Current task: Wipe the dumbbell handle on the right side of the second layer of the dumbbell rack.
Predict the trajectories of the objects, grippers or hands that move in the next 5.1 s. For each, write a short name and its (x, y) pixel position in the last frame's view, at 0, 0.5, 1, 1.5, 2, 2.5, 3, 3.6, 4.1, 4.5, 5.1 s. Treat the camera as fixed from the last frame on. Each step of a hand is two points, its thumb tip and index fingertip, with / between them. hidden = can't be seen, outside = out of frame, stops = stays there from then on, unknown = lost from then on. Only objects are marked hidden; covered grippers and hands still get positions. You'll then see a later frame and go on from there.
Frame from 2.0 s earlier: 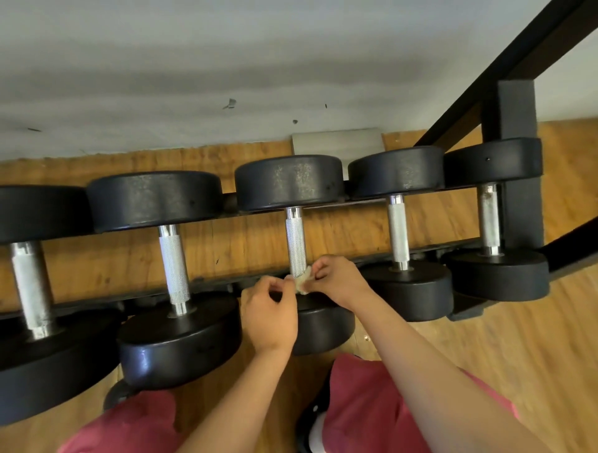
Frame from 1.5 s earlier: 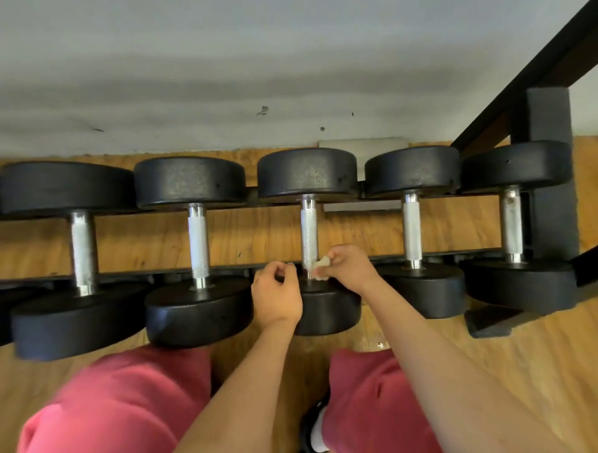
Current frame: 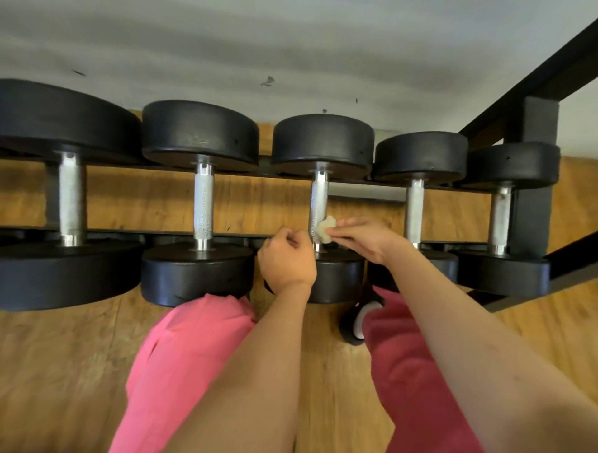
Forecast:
crumpled white wipe: (324, 230) (325, 227) (323, 236) (323, 226) (328, 212) (330, 186) (327, 183) (327, 205) (325, 221) (323, 235) (329, 214)
right hand: (324, 234)/(322, 228) (322, 232)/(327, 226) (315, 244)/(319, 233) (314, 233)/(320, 223) (319, 216)/(326, 209) (321, 188)/(329, 183) (317, 183)/(325, 179) (319, 212)/(322, 206) (317, 231)/(320, 224) (312, 249)/(315, 237) (321, 225)/(328, 218)

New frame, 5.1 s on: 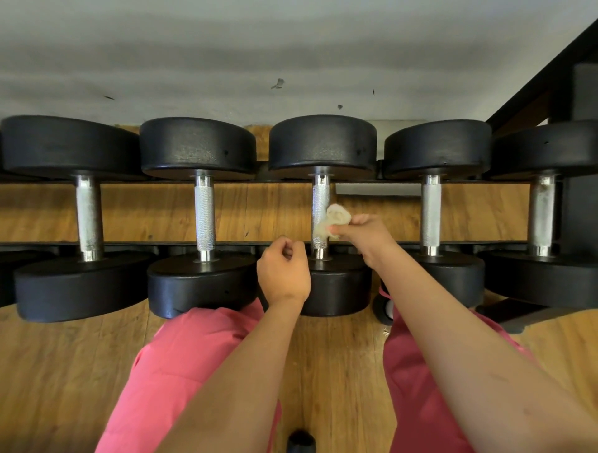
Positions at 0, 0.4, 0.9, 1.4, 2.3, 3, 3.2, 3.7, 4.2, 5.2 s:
crumpled white wipe: (333, 219) (333, 182) (329, 242) (337, 252) (310, 246) (307, 255) (314, 253) (306, 249) (312, 245) (308, 244)
left hand: (294, 242)/(301, 255) (293, 243)/(300, 256) (294, 243)/(302, 257) (350, 257)/(336, 216) (318, 236)/(315, 248) (312, 250)/(319, 246) (327, 256)/(308, 243) (313, 252)/(302, 246) (323, 250)/(307, 237) (321, 239)/(307, 236)
right hand: (324, 231)/(332, 223) (328, 185)/(335, 179) (323, 253)/(330, 246) (323, 266)/(315, 254) (362, 253)/(340, 255) (363, 245)/(344, 251) (362, 243)/(343, 250) (363, 246)/(343, 250) (360, 248)/(343, 250) (358, 253)/(342, 252)

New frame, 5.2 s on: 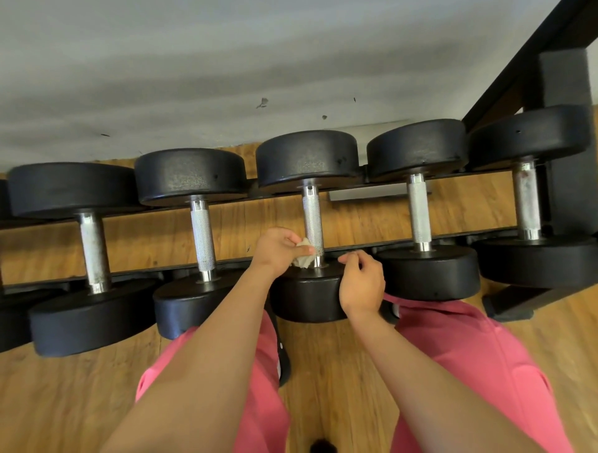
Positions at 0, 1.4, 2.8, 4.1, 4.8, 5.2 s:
crumpled white wipe: (305, 253) (311, 244) (309, 205) (303, 240) (232, 281) (196, 306)
left hand: (316, 247)/(303, 246) (314, 239)/(304, 236) (307, 202)/(306, 205) (309, 235)/(303, 235) (229, 277)/(233, 280) (198, 321)/(203, 311)

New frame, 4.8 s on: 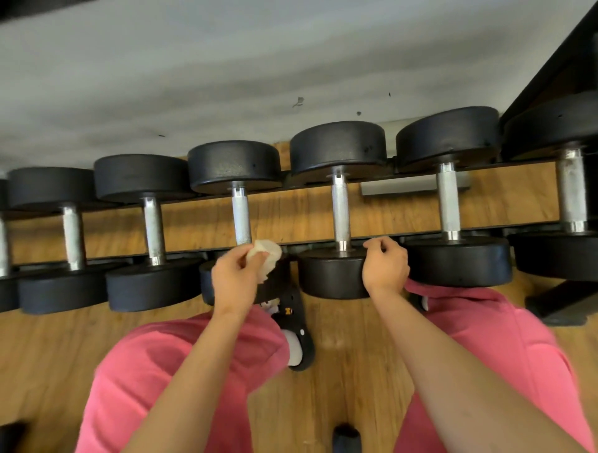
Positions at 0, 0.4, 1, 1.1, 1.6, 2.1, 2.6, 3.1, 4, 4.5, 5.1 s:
crumpled white wipe: (265, 257) (234, 276) (273, 281) (275, 283) (257, 172) (263, 172) (335, 253) (369, 148) (393, 203) (365, 291) (380, 274)
left hand: (263, 253)/(266, 255) (235, 290)/(240, 280) (269, 299)/(274, 291) (266, 297)/(269, 271) (248, 172)/(248, 158) (247, 187)/(252, 173) (336, 251)/(336, 243) (313, 244)/(330, 248) (319, 242)/(327, 247) (318, 249)/(306, 245) (313, 244)/(309, 245)
right hand: (376, 242)/(361, 245) (377, 242)/(363, 245) (378, 242)/(364, 245) (378, 242)/(363, 245) (376, 242)/(363, 243) (375, 243)/(362, 243) (337, 230)/(333, 217) (376, 143)/(374, 133) (398, 198)/(396, 190) (361, 293)/(359, 288) (385, 272)/(380, 266)

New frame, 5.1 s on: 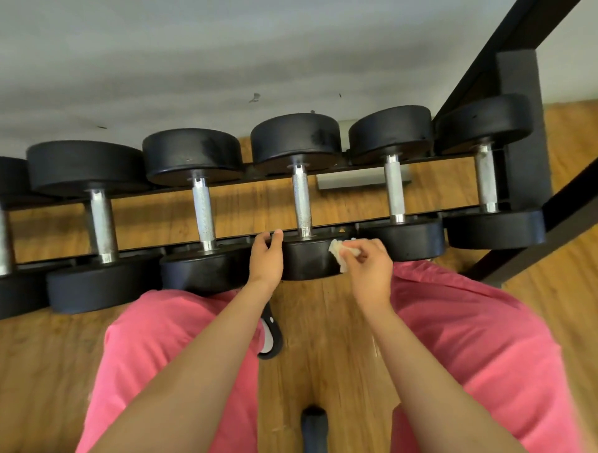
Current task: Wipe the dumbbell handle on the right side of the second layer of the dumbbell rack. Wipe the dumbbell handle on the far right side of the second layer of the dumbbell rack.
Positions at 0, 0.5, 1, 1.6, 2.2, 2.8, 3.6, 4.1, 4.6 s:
crumpled white wipe: (340, 253) (340, 242) (350, 252) (453, 236) (398, 254) (418, 218) (418, 128) (385, 136) (407, 123)
left hand: (277, 230)/(273, 233) (281, 226)/(267, 230) (300, 216)/(280, 203) (370, 222)/(362, 211) (377, 235)/(381, 224) (399, 231)/(375, 218) (399, 223)/(380, 217) stops
right hand: (344, 251)/(340, 246) (342, 243)/(340, 245) (358, 249)/(355, 246) (462, 231)/(460, 228) (399, 256)/(394, 255) (426, 210)/(422, 207) (428, 128)/(418, 124) (393, 143)/(383, 140) (409, 131)/(401, 127)

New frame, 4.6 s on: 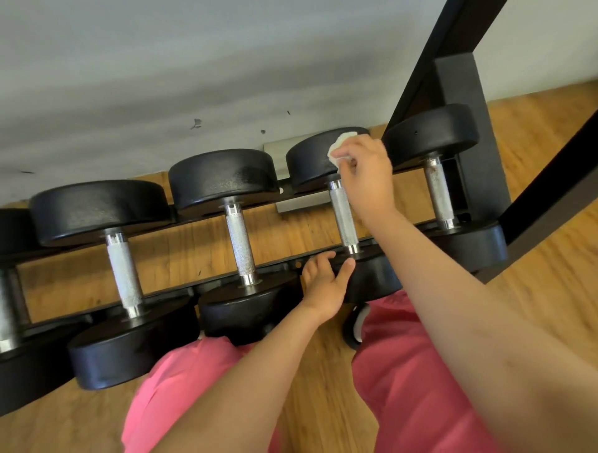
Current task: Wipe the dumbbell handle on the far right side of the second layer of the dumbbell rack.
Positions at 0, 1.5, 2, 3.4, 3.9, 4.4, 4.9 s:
crumpled white wipe: (341, 148) (334, 188) (346, 186) (339, 193) (336, 194) stops
left hand: (349, 259)/(334, 251) (280, 259)/(271, 269) (276, 260)/(270, 270) stops
right hand: (344, 157)/(335, 153) (333, 189)/(332, 192) (343, 184)/(340, 189) (340, 189)/(338, 196) (348, 179)/(338, 186) (334, 190)/(340, 190) (334, 190)/(335, 196)

